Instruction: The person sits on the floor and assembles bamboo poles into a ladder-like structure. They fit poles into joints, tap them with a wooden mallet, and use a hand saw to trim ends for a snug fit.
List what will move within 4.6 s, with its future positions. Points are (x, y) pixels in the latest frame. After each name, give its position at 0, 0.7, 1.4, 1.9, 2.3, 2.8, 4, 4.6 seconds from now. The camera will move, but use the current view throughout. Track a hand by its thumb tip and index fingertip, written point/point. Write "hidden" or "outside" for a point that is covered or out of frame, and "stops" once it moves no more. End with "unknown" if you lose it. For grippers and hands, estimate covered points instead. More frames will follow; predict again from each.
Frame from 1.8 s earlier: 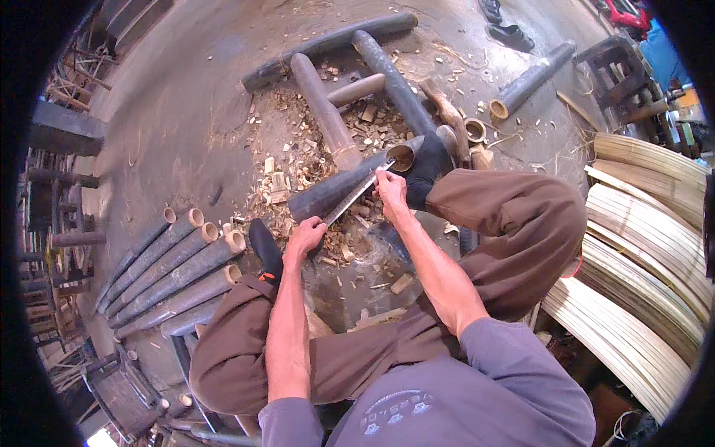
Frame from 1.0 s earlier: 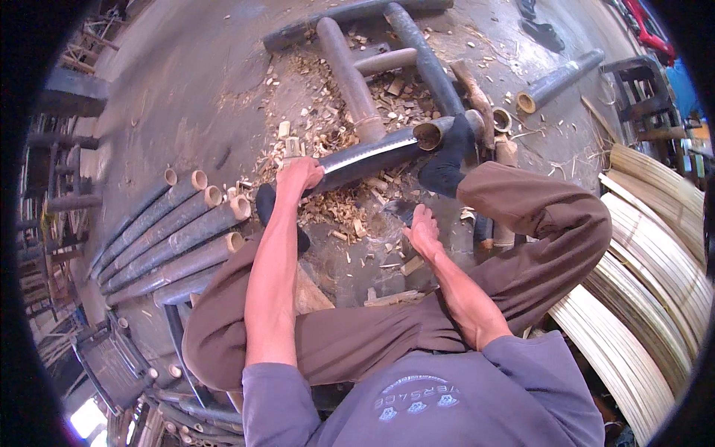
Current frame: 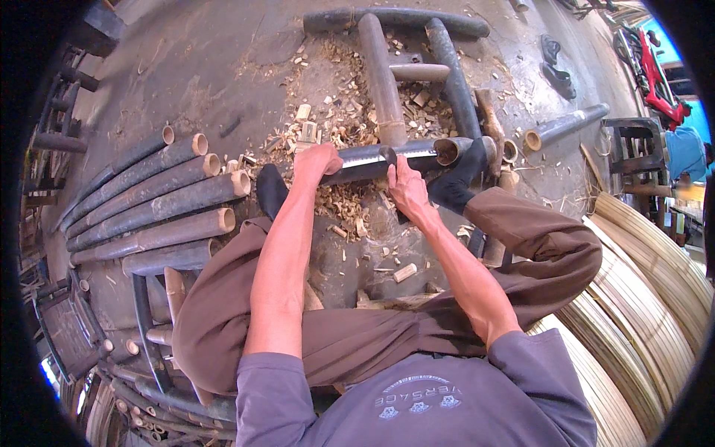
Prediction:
black tape measure: (344, 164) (338, 208) (357, 254) (352, 244) (349, 246) (336, 243) (371, 168) (370, 164)
black-handled carving knife: (394, 170) (399, 185) (411, 222) (419, 231) stops
left hand: (328, 167)/(328, 162) (348, 217)/(340, 202) (354, 264)/(348, 250) (365, 253)/(357, 241) (364, 253)/(359, 236) (356, 246)/(348, 238) (360, 165)/(360, 166) (355, 164)/(353, 160)
right hand: (390, 168)/(398, 166) (383, 159)/(391, 158) (408, 237)/(419, 223) (391, 231)/(401, 231) (371, 237)/(378, 238) (377, 225)/(382, 226) (435, 150)/(437, 148) (433, 153)/(434, 152)

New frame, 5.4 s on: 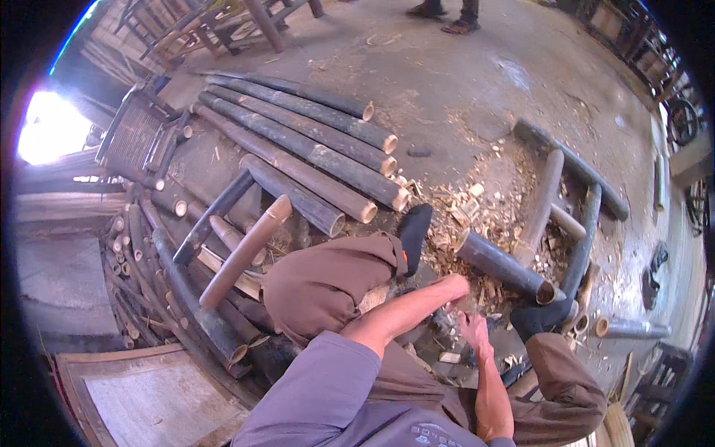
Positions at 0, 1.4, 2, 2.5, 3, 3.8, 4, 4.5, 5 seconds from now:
black tape measure: (445, 313) hidden hidden hidden hidden (424, 316) (424, 316) (424, 316) hidden
long light-brown bamboo pole: (281, 160) (300, 158) (423, 191) (491, 188) (475, 212) (473, 226) (469, 223) (454, 215) (443, 216)
left hand: (466, 304)/(462, 295) (406, 210)/(377, 184) (386, 210)/(366, 170) (486, 213)/(505, 177) (416, 220)/(409, 179) (414, 224)/(420, 191) (415, 226)/(417, 195) (423, 213)/(425, 187) (400, 175)/(383, 154)
right hand: (462, 313)/(464, 318) (404, 189)/(401, 182) (636, 253)/(611, 260) (568, 267)/(574, 248) (572, 246)/(559, 237) (551, 244)/(536, 247) (533, 253)/(531, 251) (510, 244)/(520, 211) (513, 250)/(523, 216)

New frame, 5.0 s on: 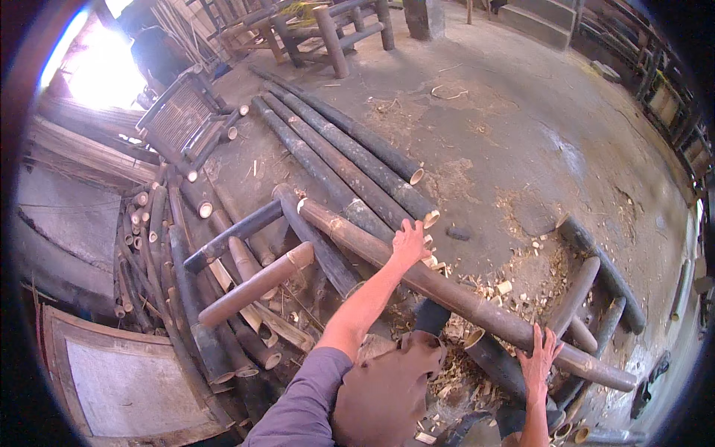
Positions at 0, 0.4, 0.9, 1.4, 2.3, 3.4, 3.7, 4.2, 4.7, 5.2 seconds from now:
long light-brown bamboo pole: (460, 299) (450, 300) (448, 300) (447, 300) (451, 301) (451, 300) (451, 304) (478, 308) (643, 232) (636, 314)
left hand: (428, 252)/(417, 226) (418, 243)/(411, 215) (395, 220)/(382, 208) (348, 220)/(380, 208) (363, 216)/(381, 208) (406, 220)/(386, 209) (426, 228)/(417, 218) (406, 289)/(423, 258) (592, 292)/(590, 233) (667, 365)/(671, 319)

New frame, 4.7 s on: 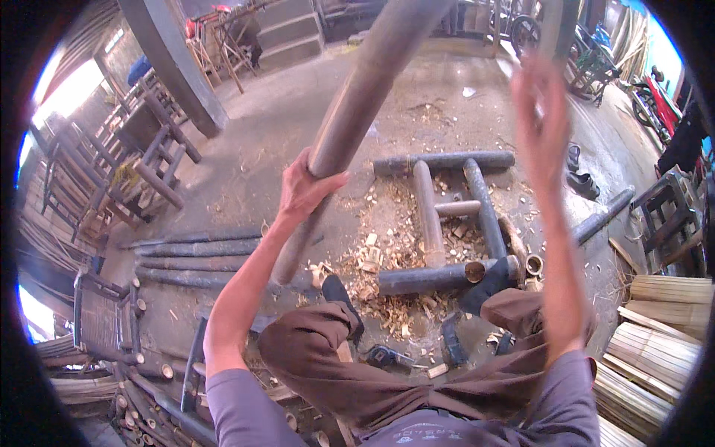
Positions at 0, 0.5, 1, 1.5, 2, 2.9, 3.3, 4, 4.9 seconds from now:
black-handled carving knife: (451, 340) (451, 340) (451, 340) (448, 332) (439, 325) (404, 303) (397, 286) (414, 334) (418, 344)
long light-brown bamboo pole: (346, 125) (402, 151) (395, 181) (412, 195) (414, 196) (415, 202) (415, 202) (415, 171) (259, 252)
left hand: (344, 179)/(323, 159) (436, 140)/(414, 127) (424, 186)/(395, 168) (442, 185)/(413, 166) (444, 186)/(414, 167) (437, 175)/(408, 156) (438, 176)/(406, 159) (438, 182)/(408, 166) (295, 249)/(298, 250)
right hand: (515, 80)/(521, 60) (404, 259)/(422, 228) (399, 272)/(415, 240) (443, 346)/(447, 319) (429, 339)/(439, 315) (396, 296)/(400, 296) (391, 288)/(397, 293) (413, 328)/(427, 314) (429, 276)/(421, 243)

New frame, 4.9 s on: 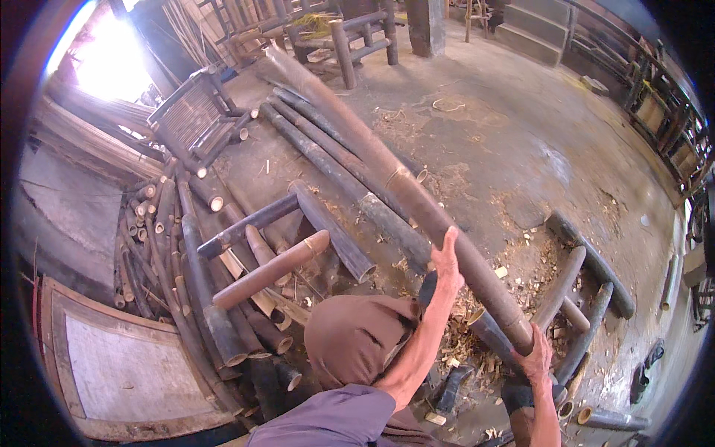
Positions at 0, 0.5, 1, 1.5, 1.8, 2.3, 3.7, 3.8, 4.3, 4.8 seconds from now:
black-handled carving knife: (450, 389) (450, 389) (450, 389) (459, 388) (525, 412) (519, 302) (529, 375) (528, 374) (532, 371) (532, 362)
long light-brown bamboo pole: (411, 196) (390, 204) (388, 198) stops
curved wooden mallet: (578, 378) (578, 378) (578, 378) (578, 378) (578, 378) (578, 378) hidden outside (599, 439) (558, 394)
left hand: (452, 230)/(448, 229) (417, 221)/(401, 224) (502, 289)/(500, 279) (481, 377)/(495, 377) (507, 414)/(524, 403) (527, 306)/(521, 302) (516, 388)/(527, 374) (513, 385)/(526, 371) (519, 382)/(529, 368) (521, 368)/(529, 356)
right hand: (515, 351)/(537, 321) (474, 295)/(484, 264) (507, 327)/(514, 324) (447, 398)/(458, 402) (524, 416)/(527, 419) outside unknown

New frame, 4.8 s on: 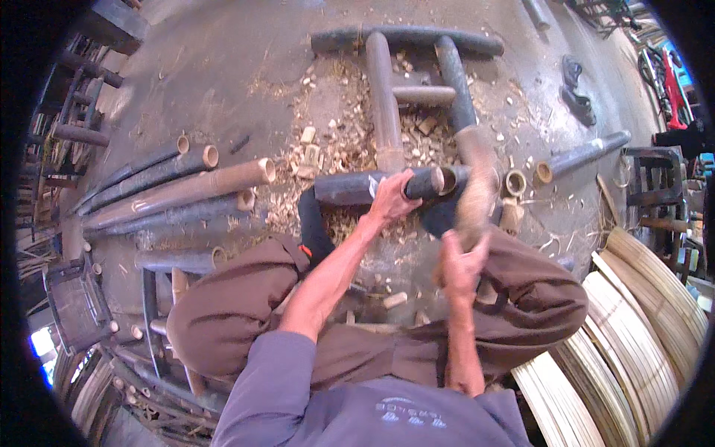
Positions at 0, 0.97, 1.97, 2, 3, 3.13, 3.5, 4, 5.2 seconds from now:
black-handled carving knife: (416, 184) (419, 181) (300, 195) (299, 196) (311, 190) (319, 196) (314, 192) (326, 198) (429, 178)
curved wooden mallet: (477, 196) (481, 198) (320, 110) (319, 110) (85, 176) (163, 188) (88, 148) (156, 155) (537, 190)
left hand: (417, 195)/(412, 179) (423, 185)/(414, 171) (321, 189)/(311, 181) (321, 189)/(311, 181) (333, 188)/(324, 174) (338, 188)/(328, 174) (340, 190)/(333, 178) (346, 190)/(335, 175) (437, 192)/(424, 166)
right hand: (459, 230)/(479, 221) (452, 233)/(479, 225) (343, 183)/(374, 114) (343, 183)/(374, 115) (155, 201)/(113, 138) (243, 201)/(215, 158) (160, 193)/(131, 138) (228, 192)/(193, 140) (501, 240)/(534, 216)

